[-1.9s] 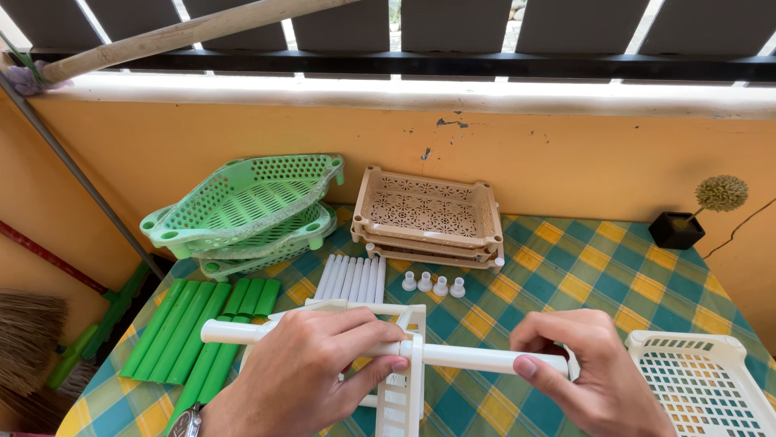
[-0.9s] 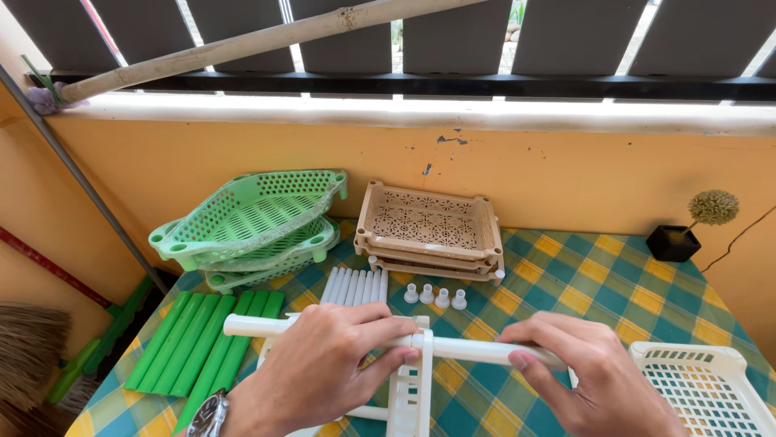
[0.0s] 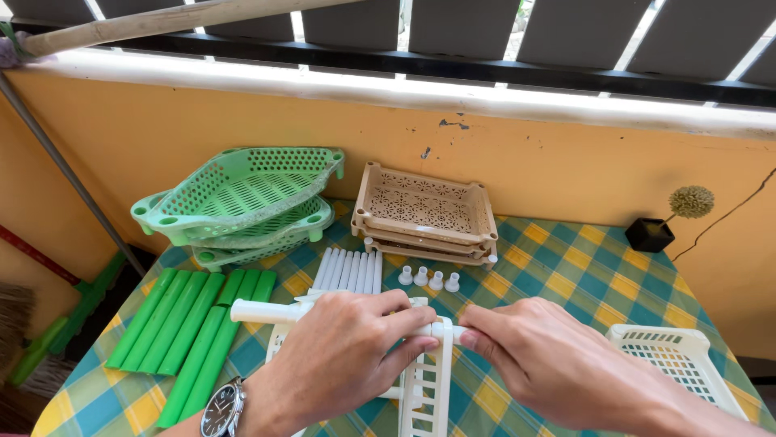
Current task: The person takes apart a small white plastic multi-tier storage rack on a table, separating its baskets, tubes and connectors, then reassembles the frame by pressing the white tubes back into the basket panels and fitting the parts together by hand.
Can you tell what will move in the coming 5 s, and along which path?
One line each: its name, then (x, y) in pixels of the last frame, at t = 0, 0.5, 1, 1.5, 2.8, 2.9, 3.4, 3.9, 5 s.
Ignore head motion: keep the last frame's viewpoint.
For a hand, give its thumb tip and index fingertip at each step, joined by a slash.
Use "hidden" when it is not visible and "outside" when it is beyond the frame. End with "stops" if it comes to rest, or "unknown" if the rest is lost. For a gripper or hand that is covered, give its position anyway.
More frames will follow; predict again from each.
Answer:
white plastic rack frame: (370, 370) (365, 374) (363, 380) (363, 383) (362, 392) (362, 392) (363, 390) stops
left hand: (433, 347)/(428, 325) (426, 346)/(422, 328) (425, 355)/(421, 333) (428, 355)/(423, 333) (433, 356)/(423, 328) (434, 358)/(425, 326) stops
right hand: (470, 340)/(484, 345) (461, 338)/(482, 347) (462, 345)/(475, 319) (458, 351)/(479, 344) (468, 349)/(491, 344) (467, 346)/(490, 346) (471, 344)/(496, 357) (461, 349)/(473, 344) (460, 359)/(478, 350)

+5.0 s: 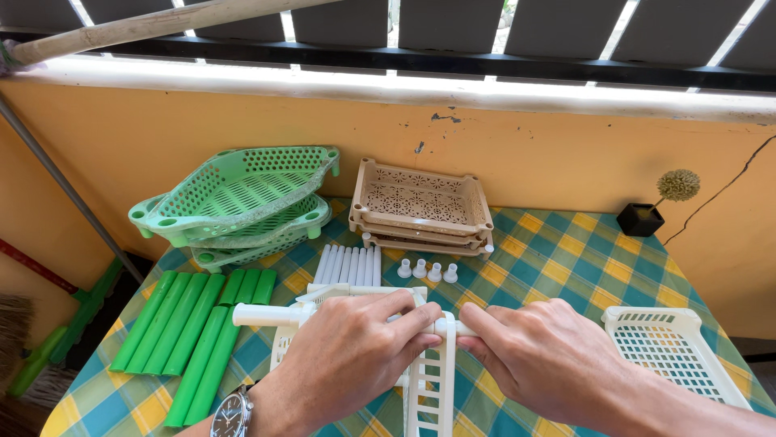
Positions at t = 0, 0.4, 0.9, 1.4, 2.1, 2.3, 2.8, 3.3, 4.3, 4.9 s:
white plastic rack frame: (370, 367) (370, 365) (372, 371) (371, 371) (372, 373) (372, 372) (373, 368) (374, 368) (367, 365) (366, 350)
white plastic tube: (512, 334) (510, 335) (513, 342) (514, 341) (514, 342) (511, 342) (511, 339) (511, 343) (508, 352) (570, 321)
left hand: (435, 343)/(430, 319) (434, 347)/(430, 323) (437, 353)/(433, 325) (436, 349)/(432, 323) (438, 353)/(433, 329) (437, 352)/(432, 328) (436, 350)/(431, 325) (434, 349)/(430, 325) (435, 354)/(433, 325) (421, 352)/(428, 322)
right hand: (462, 341)/(479, 331) (464, 340)/(489, 346) (461, 339)/(490, 358) (470, 356)/(467, 320) (468, 352)/(464, 324) (467, 361)/(469, 324) (503, 356)/(463, 320) (501, 358)/(453, 326) (490, 341)/(456, 333) (562, 327)/(547, 301)

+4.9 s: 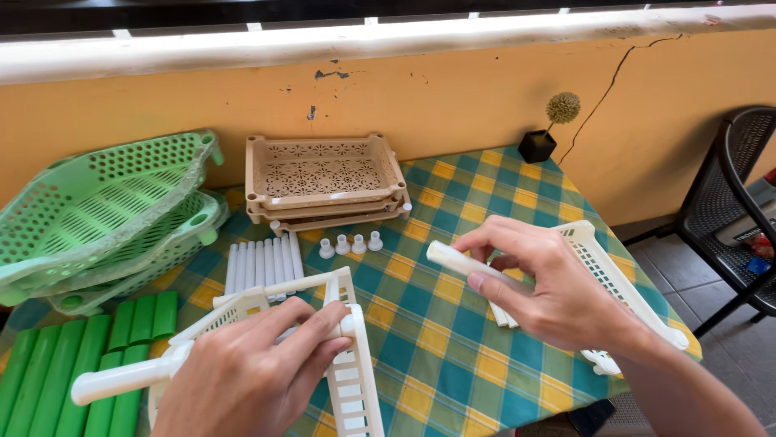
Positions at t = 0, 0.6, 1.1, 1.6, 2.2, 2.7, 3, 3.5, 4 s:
white plastic rack frame: (273, 364) (276, 356) (274, 357) (279, 369) (294, 363) (309, 365) (330, 352) (324, 335) (305, 335)
white plastic tube: (479, 271) (474, 286) (478, 291) (479, 290) (481, 296) stops
left hand: (338, 344)/(339, 310) (335, 336)/(334, 306) (331, 340)/(330, 310) (341, 330)/(337, 295) (342, 276)/(333, 258) (359, 271)/(344, 259) (375, 264)/(361, 252) outside/(318, 361) (273, 429)/(251, 412)
right hand: (474, 276)/(457, 254) (464, 280)/(470, 257) (471, 286)/(473, 266) (457, 295)/(464, 275) (372, 433)/(373, 376) (396, 412)/(391, 381) (411, 399)/(405, 367) (422, 375)/(419, 338) (398, 403)/(392, 363)

